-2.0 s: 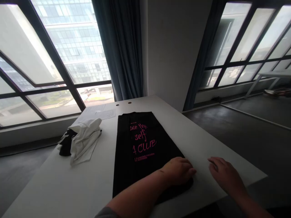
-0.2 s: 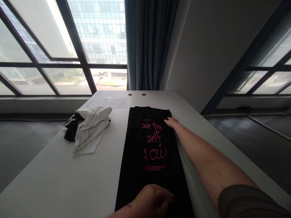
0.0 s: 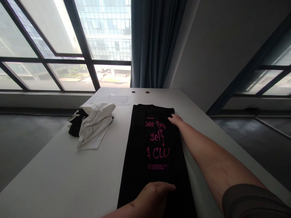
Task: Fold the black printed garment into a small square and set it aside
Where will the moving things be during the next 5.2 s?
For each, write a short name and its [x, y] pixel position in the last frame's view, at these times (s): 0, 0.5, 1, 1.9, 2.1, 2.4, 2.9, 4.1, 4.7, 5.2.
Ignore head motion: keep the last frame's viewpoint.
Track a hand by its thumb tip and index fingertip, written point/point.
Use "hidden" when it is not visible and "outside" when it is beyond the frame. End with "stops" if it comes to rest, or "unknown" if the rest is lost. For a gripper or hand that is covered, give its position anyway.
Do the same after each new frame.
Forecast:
black T-shirt with pink print: [156, 153] [150, 154] [149, 152] [148, 152] [148, 152] [149, 153] [149, 153] [150, 156] [150, 156] [149, 153]
left hand: [165, 197]/[178, 191] [166, 213]/outside [156, 185]/[157, 182] [153, 190]/[157, 188] [153, 188]/[154, 187] [168, 201]/[163, 175] outside/[168, 215] outside outside/[124, 216] [114, 209]/[125, 190]
right hand: [168, 118]/[170, 115] [156, 115]/[158, 110] [150, 123]/[150, 118] [151, 119]/[151, 118] [149, 120]/[150, 120] [154, 133]/[151, 127] outside/[170, 207] outside outside [192, 211]/[178, 193]

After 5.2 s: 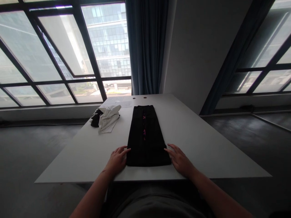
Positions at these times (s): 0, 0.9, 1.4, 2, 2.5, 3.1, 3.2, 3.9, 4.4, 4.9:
black T-shirt with pink print: [146, 133] [146, 135] [148, 137] [147, 133] [146, 133] [146, 132] [146, 132] [147, 135] [148, 138] [148, 141]
left hand: [125, 159]/[131, 150] [124, 164]/[135, 157] [132, 149]/[134, 148] [131, 137]/[130, 139] [131, 137]/[129, 138] [129, 144]/[128, 142] [128, 147]/[127, 145] [128, 156]/[130, 155] [127, 161]/[129, 158] [133, 130]/[132, 128]
right hand: [171, 158]/[163, 150] [166, 163]/[160, 159] [167, 147]/[169, 152] [162, 136]/[162, 135] [162, 135]/[164, 135] [166, 141]/[166, 140] [167, 146]/[167, 144] [168, 152]/[169, 154] [170, 154]/[170, 152] [162, 131]/[161, 127]

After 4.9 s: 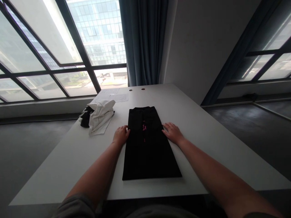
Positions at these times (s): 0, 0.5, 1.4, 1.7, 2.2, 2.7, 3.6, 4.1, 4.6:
black T-shirt with pink print: [147, 141] [148, 145] [148, 144] [148, 147] stops
left hand: [129, 130]/[129, 128] [134, 115]/[134, 112] [128, 126]/[127, 119] [128, 134]/[130, 135] [128, 128]/[128, 129] [130, 121]/[129, 120] [142, 130]/[142, 122] [142, 128]/[143, 122] [146, 140]/[149, 132]
right hand: [163, 130]/[162, 125] [154, 116]/[153, 112] [161, 124]/[160, 121] [165, 130]/[161, 131] [166, 127]/[161, 127] [160, 120]/[160, 121] [148, 129]/[147, 122] [150, 131]/[151, 122] [156, 136]/[155, 126]

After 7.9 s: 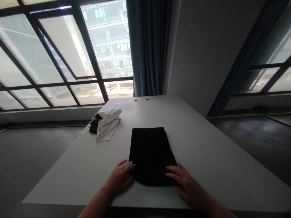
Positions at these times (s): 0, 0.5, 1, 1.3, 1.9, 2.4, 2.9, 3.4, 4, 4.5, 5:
left hand: [129, 178]/[135, 172] [128, 179]/[135, 173] [129, 169]/[134, 164] [126, 180]/[138, 168] [128, 165]/[135, 162] [127, 166]/[133, 161] [129, 169]/[135, 160] [128, 166]/[135, 160] [129, 150]/[131, 150] [133, 142]/[130, 139] [148, 144]/[148, 138]
right hand: [181, 188]/[165, 176] [177, 187]/[166, 175] [181, 183]/[167, 167] [181, 181]/[168, 165] [175, 173]/[165, 162] [172, 168]/[165, 159] [171, 163]/[167, 161] [176, 160]/[170, 159] [172, 146]/[173, 153] [167, 142]/[167, 141] [157, 145]/[155, 138]

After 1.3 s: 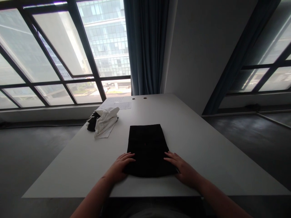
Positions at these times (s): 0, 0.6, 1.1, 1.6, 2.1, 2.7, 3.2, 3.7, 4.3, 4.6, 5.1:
black T-shirt with pink print: [148, 150] [146, 151] [146, 150] [146, 149] [147, 147] [148, 149] [147, 145] stops
left hand: [124, 173]/[135, 161] [126, 159]/[132, 156] [125, 161]/[131, 155] [126, 163]/[133, 155] [125, 160]/[133, 154] [127, 145]/[129, 146] [130, 138]/[128, 135] [146, 140]/[145, 134] [135, 135]/[135, 137] [133, 134]/[132, 135] [143, 140]/[142, 133]
right hand: [175, 172]/[163, 159] [170, 166]/[161, 156] [168, 161]/[161, 153] [166, 157]/[162, 155] [171, 153]/[166, 152] [168, 141]/[168, 147] [163, 137]/[164, 137] [153, 141]/[152, 134] [155, 139]/[155, 133] [159, 137]/[157, 133] [159, 138]/[159, 132]

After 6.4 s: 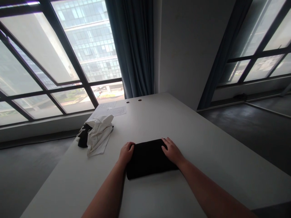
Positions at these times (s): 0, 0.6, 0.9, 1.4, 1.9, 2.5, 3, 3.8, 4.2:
black T-shirt with pink print: [150, 158] [150, 158] [151, 158] [149, 158] [150, 158] [151, 157] [164, 128] [185, 110] [185, 110]
left hand: [133, 146]/[135, 145] [133, 146]/[135, 145] [133, 146]/[135, 145] [126, 153]/[128, 155] [127, 152]/[127, 155] [129, 151]/[129, 157] stops
right hand: [163, 146]/[162, 138] [167, 143]/[164, 140] [167, 143]/[165, 139] [166, 144]/[166, 145] [167, 146]/[164, 137] [166, 149]/[161, 142] [177, 124]/[176, 121] [191, 116]/[197, 114] [185, 121]/[188, 117]

